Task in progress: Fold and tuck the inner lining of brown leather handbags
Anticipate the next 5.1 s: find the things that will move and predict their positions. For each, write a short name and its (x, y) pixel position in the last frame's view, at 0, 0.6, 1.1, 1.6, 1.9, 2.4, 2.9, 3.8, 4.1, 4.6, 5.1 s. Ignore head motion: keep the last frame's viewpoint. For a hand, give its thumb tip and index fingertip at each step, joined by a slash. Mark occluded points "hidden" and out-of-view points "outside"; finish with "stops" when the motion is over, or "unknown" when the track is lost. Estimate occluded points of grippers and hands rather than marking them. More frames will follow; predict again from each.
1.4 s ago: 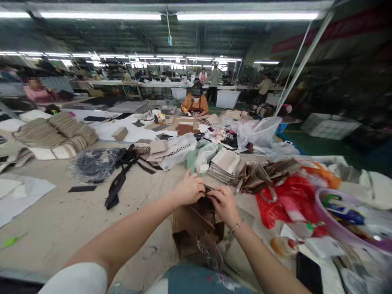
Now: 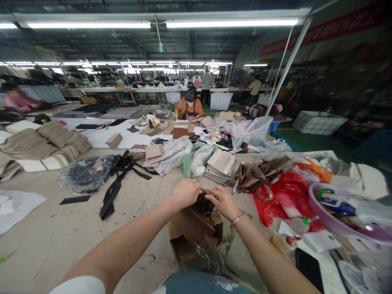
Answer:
left hand: (200, 191)/(197, 192) (200, 191)/(197, 192) (199, 192)/(198, 194) (192, 194)/(192, 190) (192, 190)/(189, 191) (191, 188)/(188, 190) (191, 189)/(188, 190) (178, 195)/(183, 185) (189, 192)/(186, 189) (185, 187)/(185, 190) (185, 186)/(185, 189)
right hand: (206, 196)/(205, 191) (205, 199)/(202, 188) (202, 193)/(201, 195) (204, 192)/(202, 197) (203, 192)/(203, 198) (200, 202)/(199, 192) (198, 194)/(203, 199) (198, 192)/(204, 198) (199, 192)/(204, 198) (199, 190)/(205, 195) (198, 193)/(204, 195)

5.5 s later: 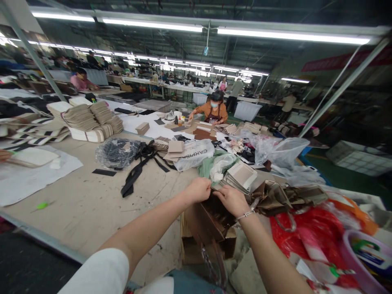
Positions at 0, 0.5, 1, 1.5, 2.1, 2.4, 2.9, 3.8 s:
left hand: (208, 189)/(208, 192) (194, 192)/(201, 178) (208, 193)/(208, 192) (210, 190)/(208, 190) (208, 191)/(209, 188) (195, 192)/(202, 182) (202, 191)/(206, 188) (208, 190)/(208, 191)
right hand: (215, 193)/(218, 197) (214, 194)/(220, 201) (216, 198)/(221, 205) (217, 199)/(223, 207) (213, 191)/(216, 196) stops

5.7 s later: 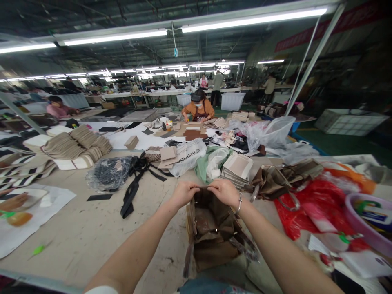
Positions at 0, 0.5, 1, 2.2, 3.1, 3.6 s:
right hand: (209, 187)/(210, 192) (205, 192)/(206, 183) (203, 189)/(207, 193) (208, 190)/(208, 191) stops

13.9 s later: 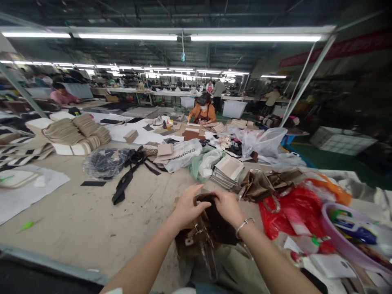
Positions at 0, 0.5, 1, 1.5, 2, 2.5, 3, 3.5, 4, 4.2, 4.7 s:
left hand: (205, 202)/(202, 188) (203, 188)/(206, 188) (205, 190)/(207, 188) (206, 189)/(208, 187) (205, 188)/(208, 186) (207, 191)/(210, 190) (207, 190)/(209, 189) (207, 191)/(210, 190) (210, 190)/(212, 187) stops
right hand: (216, 197)/(209, 196) (211, 187)/(207, 186) (210, 190)/(205, 187) (211, 188)/(206, 188) (211, 188)/(208, 186) (215, 191)/(211, 191) (213, 193)/(211, 187) (213, 190)/(211, 190) (214, 191)/(212, 185) (216, 196)/(216, 188) (214, 187)/(212, 189)

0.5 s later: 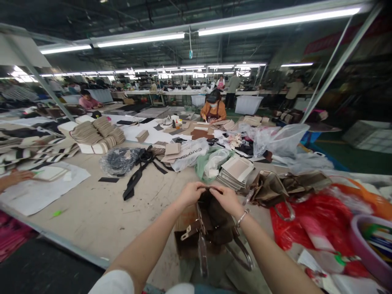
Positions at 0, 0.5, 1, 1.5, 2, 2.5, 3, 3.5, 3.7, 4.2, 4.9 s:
left hand: (204, 190)/(207, 189) (206, 191)/(209, 190) (207, 191)/(209, 189) (206, 190)/(210, 188) (207, 193)/(211, 192) (207, 192)/(210, 191) (208, 193)/(211, 192) (211, 192)/(213, 190) (212, 189)/(214, 189) stops
right hand: (212, 190)/(208, 187) (210, 192)/(206, 189) (211, 190)/(207, 190) (212, 190)/(209, 188) (216, 194)/(212, 193) (213, 196)/(212, 189) (214, 192)/(212, 193) (214, 194)/(214, 187) (216, 199)/(218, 191) (215, 189)/(213, 191) (227, 189)/(227, 192)

